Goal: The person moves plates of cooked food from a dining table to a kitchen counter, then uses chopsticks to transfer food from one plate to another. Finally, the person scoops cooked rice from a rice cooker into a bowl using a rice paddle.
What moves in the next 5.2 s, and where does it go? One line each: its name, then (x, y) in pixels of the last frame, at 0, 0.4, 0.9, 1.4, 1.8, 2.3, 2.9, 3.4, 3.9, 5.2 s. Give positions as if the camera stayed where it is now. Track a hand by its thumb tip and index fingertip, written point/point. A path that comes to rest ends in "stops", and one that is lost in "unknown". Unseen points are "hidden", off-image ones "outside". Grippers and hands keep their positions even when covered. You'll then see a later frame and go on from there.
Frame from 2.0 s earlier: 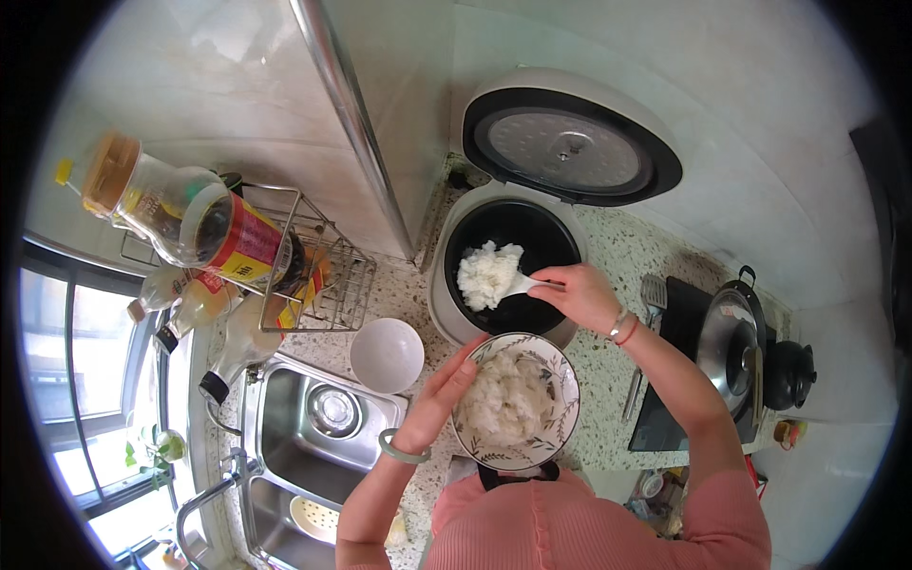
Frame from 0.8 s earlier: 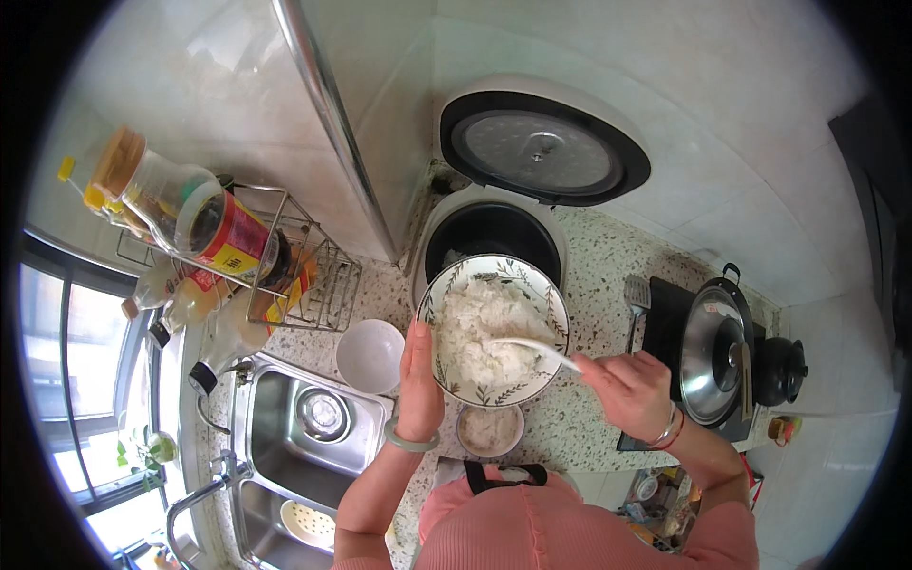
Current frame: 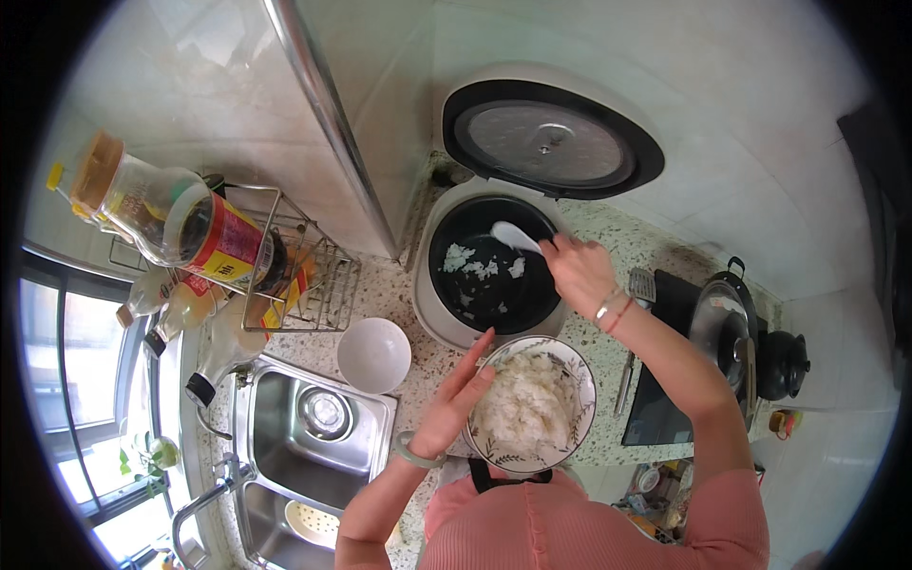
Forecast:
leaf-patterned bowl of rice: (530, 403) (516, 400) (514, 398) (511, 397) (512, 397) (510, 398) (507, 400) (507, 400) (505, 402) (500, 359)
white rice paddle: (523, 241) (486, 293) (503, 290) (510, 280) (496, 271) (484, 287) (507, 280) (531, 269) (491, 292) (546, 338)
left hand: (490, 369)/(490, 335) (476, 364)/(477, 333) stops
right hand: (558, 264)/(553, 255) (523, 296)/(522, 293) (545, 286)/(533, 279) (550, 276)/(544, 271) (539, 275)/(532, 266) (522, 293)/(524, 288) (542, 280)/(539, 275) (565, 270)/(567, 274) (512, 290)/(513, 292) (600, 361)/(594, 337)

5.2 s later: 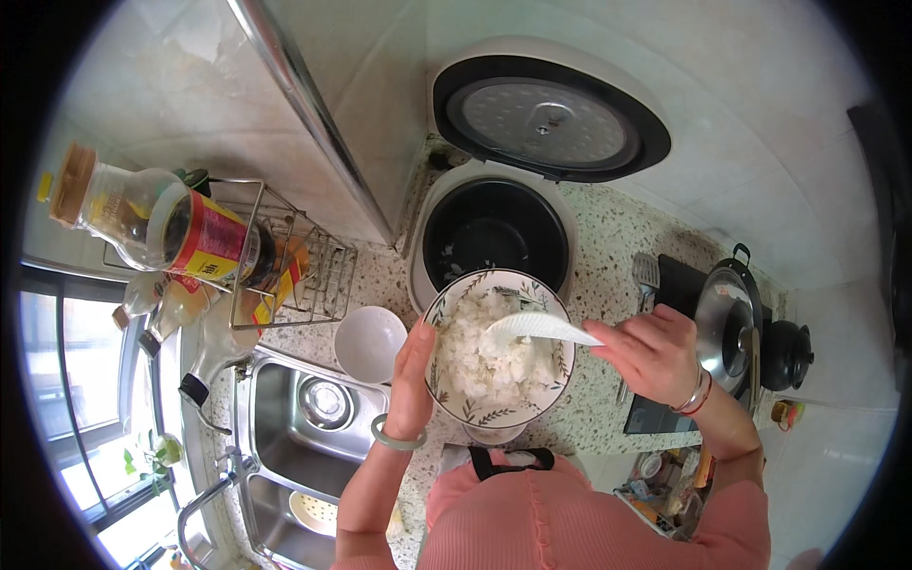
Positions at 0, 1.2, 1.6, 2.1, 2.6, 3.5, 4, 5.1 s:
leaf-patterned bowl of rice: (497, 348) (495, 393) (497, 391) (497, 389) (497, 390) (497, 391) (504, 388) (587, 380)
white rice paddle: (544, 328) (494, 232) (471, 269) (479, 250) (523, 240) (475, 261) (556, 285) (621, 370)
left hand: (423, 326)/(447, 309) (446, 363)/(465, 344) (446, 361)/(463, 345) (449, 358)/(467, 339) unknown
right hand: (600, 352)/(594, 327) (520, 247)/(516, 239) (502, 276)/(493, 266) (517, 258)/(511, 250) (545, 247)/(541, 240) (494, 266)/(500, 271) (592, 315)/(586, 294) (631, 405)/(634, 388)

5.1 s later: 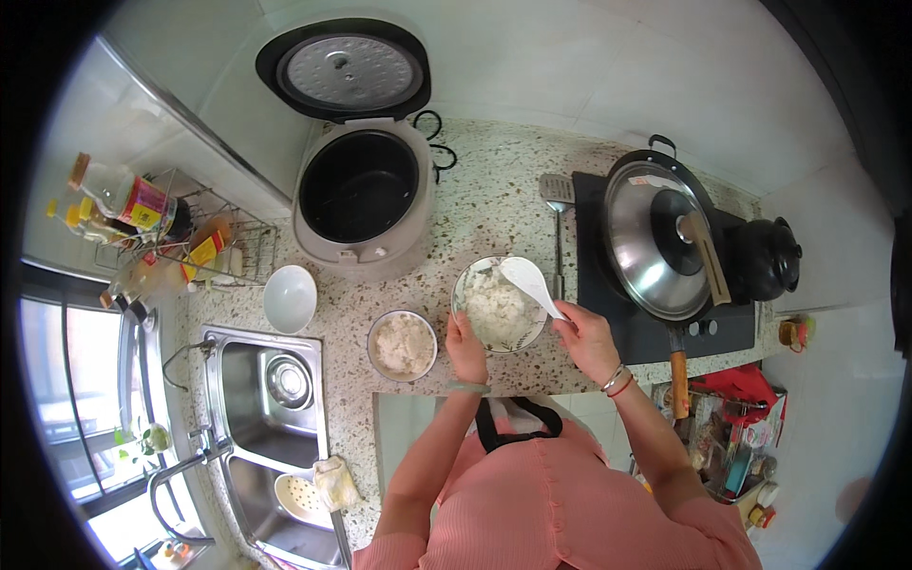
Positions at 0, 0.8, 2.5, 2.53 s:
left hand: (459, 313)/(469, 304) (455, 308)/(456, 301) (378, 252)/(370, 257) (379, 252)/(371, 257)
right hand: (556, 322)/(555, 302) (540, 312)/(536, 302) (546, 321)/(537, 312) (547, 321)/(539, 312)

